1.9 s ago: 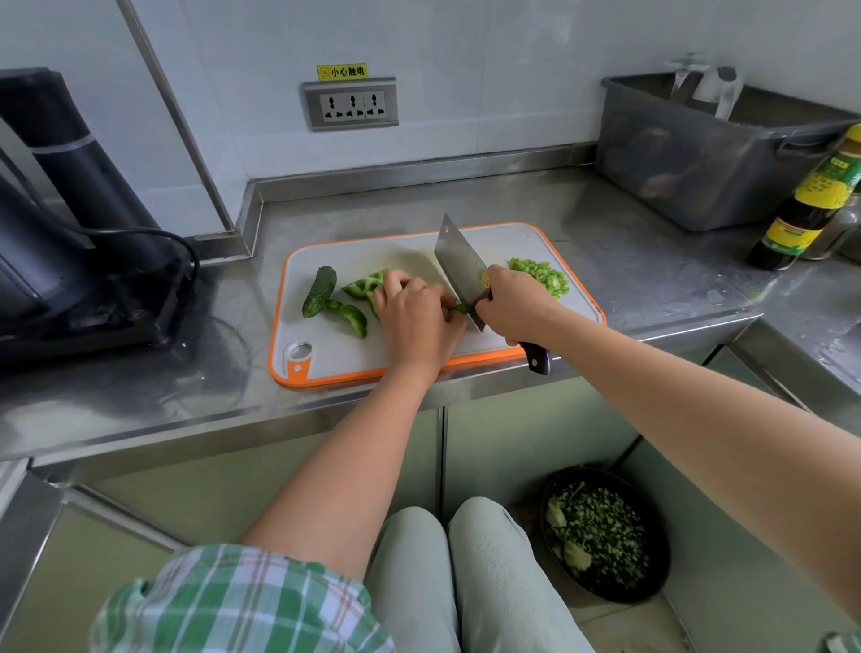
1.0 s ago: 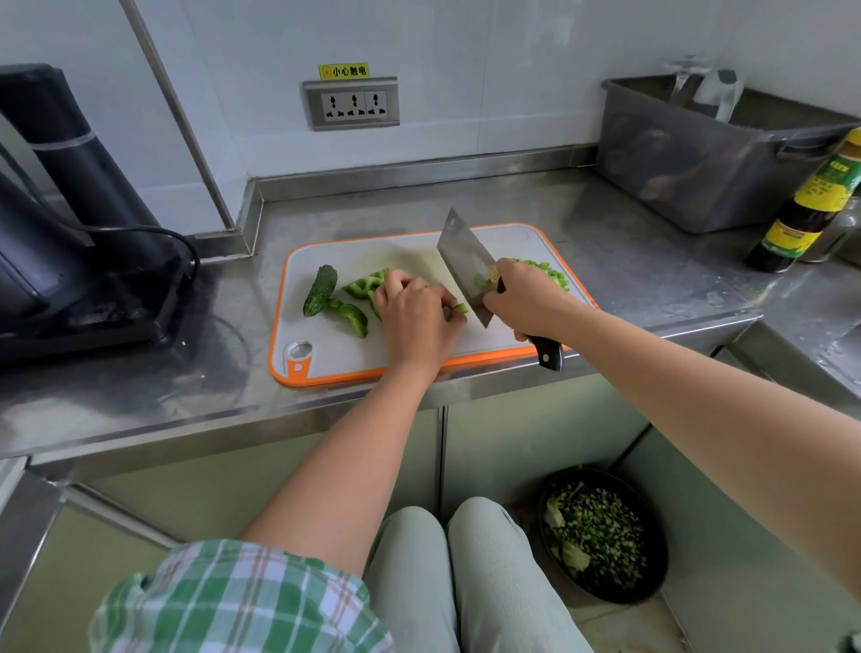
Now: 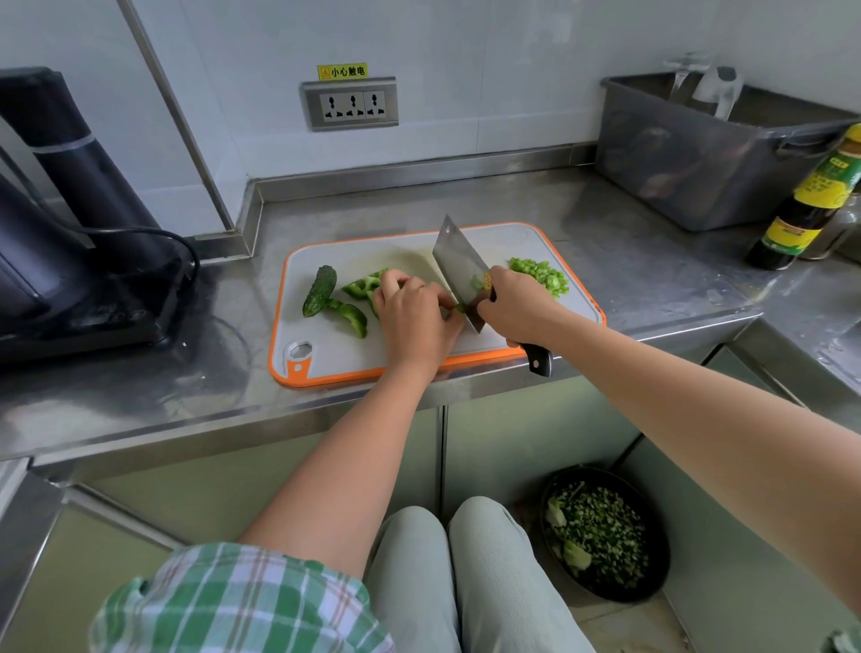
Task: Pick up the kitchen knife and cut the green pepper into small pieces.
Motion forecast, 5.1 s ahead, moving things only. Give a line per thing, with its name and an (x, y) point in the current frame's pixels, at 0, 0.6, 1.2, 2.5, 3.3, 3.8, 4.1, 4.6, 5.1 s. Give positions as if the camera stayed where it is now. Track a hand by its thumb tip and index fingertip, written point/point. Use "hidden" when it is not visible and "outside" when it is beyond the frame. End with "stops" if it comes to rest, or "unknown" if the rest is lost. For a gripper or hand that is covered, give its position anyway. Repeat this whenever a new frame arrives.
steel cleaver with black handle: (467, 279) (465, 275) (461, 281) (498, 282) (496, 276) (484, 267) (479, 273) (473, 285) (468, 284)
large green pepper section: hidden hidden hidden (408, 298) (428, 301) (445, 297) stops
left hand: (454, 310)/(447, 311) (455, 309)/(448, 313) (451, 309)/(449, 313) (420, 304)/(410, 289) (437, 323)/(407, 275) (453, 309)/(416, 274) (456, 306)/(424, 270) (458, 302)/(429, 264) (455, 305)/(432, 268)
right hand: (490, 302)/(493, 298) (486, 300)/(489, 297) (484, 304)/(485, 301) (516, 305)/(519, 301) (518, 300)/(520, 295) (496, 283)/(514, 289) (506, 294)/(509, 292) (500, 304)/(499, 303) (496, 307)/(497, 308)

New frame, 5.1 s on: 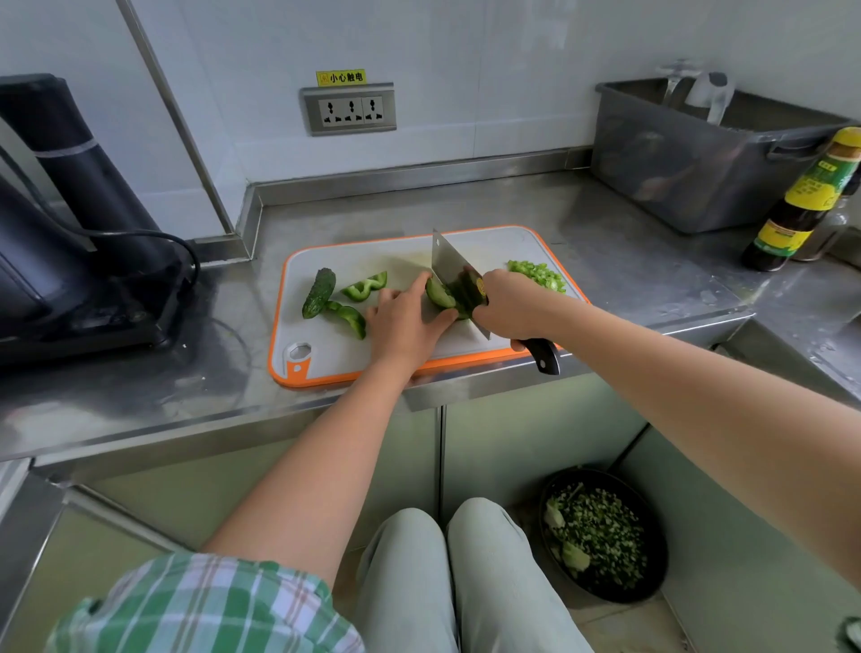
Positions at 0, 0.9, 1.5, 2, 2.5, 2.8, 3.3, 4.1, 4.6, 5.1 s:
steel cleaver with black handle: (465, 285) (465, 281) (454, 283) (474, 271) (467, 289) (462, 290) (471, 277) (461, 290) (464, 275) (524, 245)
large green pepper section: (443, 295) (442, 296) (439, 296) (446, 298) (441, 298) (440, 297) (439, 300) (438, 300) (409, 298) (461, 296)
left hand: (453, 306)/(430, 270) (452, 306)/(428, 272) (452, 310)/(430, 277) (452, 308)/(428, 274) (450, 307)/(428, 273) (450, 311)/(430, 278) (448, 312)/(428, 279) (446, 311)/(425, 279) (426, 310)/(396, 279) (446, 291)/(480, 278)
right hand: (493, 307)/(494, 309) (497, 301)/(494, 303) (478, 310)/(481, 307) (497, 293)/(499, 294) (492, 309)/(495, 311) (488, 310)/(489, 309) (494, 306)/(495, 304) (492, 310)/(495, 315) (486, 300)/(492, 301) (539, 274)/(536, 276)

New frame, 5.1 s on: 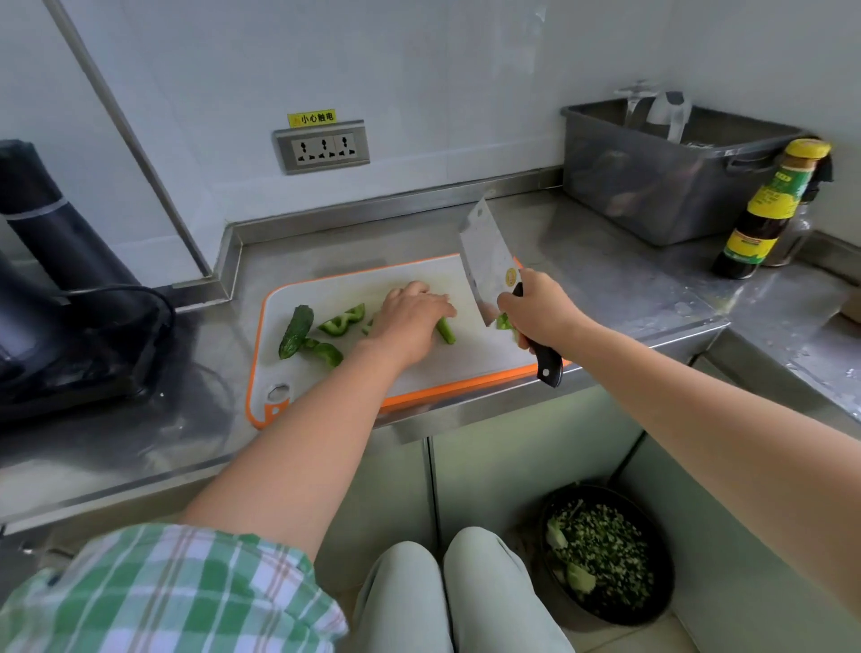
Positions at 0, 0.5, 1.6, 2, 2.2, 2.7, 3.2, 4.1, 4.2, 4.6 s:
steel cleaver with black handle: (494, 272) (480, 296) (507, 270) (501, 280) (499, 279) (478, 294) (470, 305) (473, 289) (470, 296) (468, 299)
large green pepper section: (439, 324) (439, 328) (466, 324) (453, 333) stops
left hand: (422, 321)/(456, 305) (442, 325)/(442, 316) (454, 306)/(480, 301) (462, 312)/(458, 303) (448, 299)/(435, 293) (450, 335)/(436, 319) (450, 332)/(443, 322) (444, 337)/(438, 326) (443, 337)/(438, 329) (442, 339)/(439, 334)
right hand: (510, 300)/(509, 302) (507, 315)/(512, 322) (515, 290)/(527, 302) (512, 295)/(527, 307) (514, 297)/(522, 308) (508, 311)/(513, 315) (501, 324)/(503, 327) (503, 306)/(508, 311) (502, 308)/(506, 314) (505, 319)/(508, 323)

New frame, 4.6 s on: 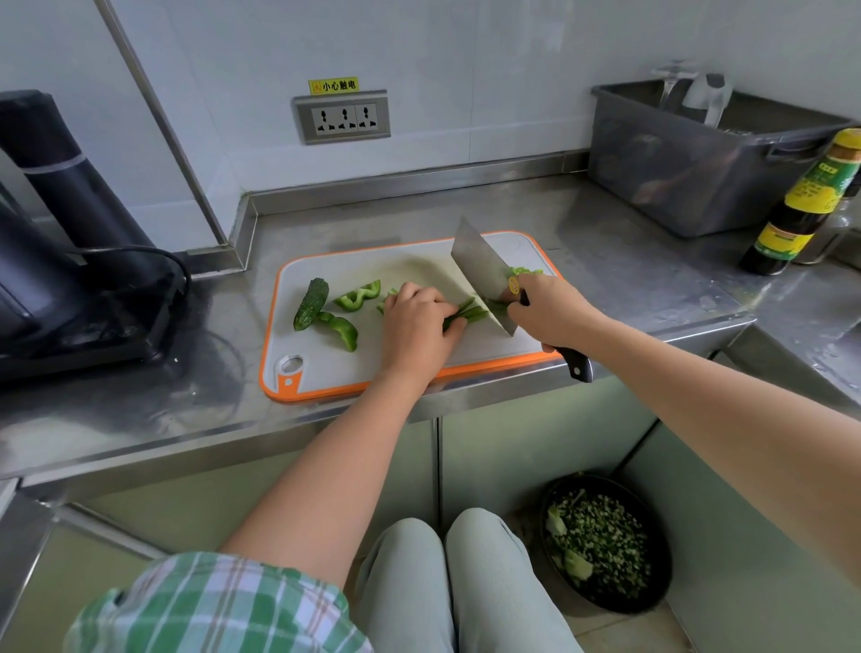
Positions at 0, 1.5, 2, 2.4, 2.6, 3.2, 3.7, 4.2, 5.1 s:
right hand: (525, 303)/(528, 307) (519, 299)/(518, 305) (516, 297)/(521, 302) (513, 308)/(514, 312) (521, 304)/(524, 310) (513, 306)/(515, 311) stops

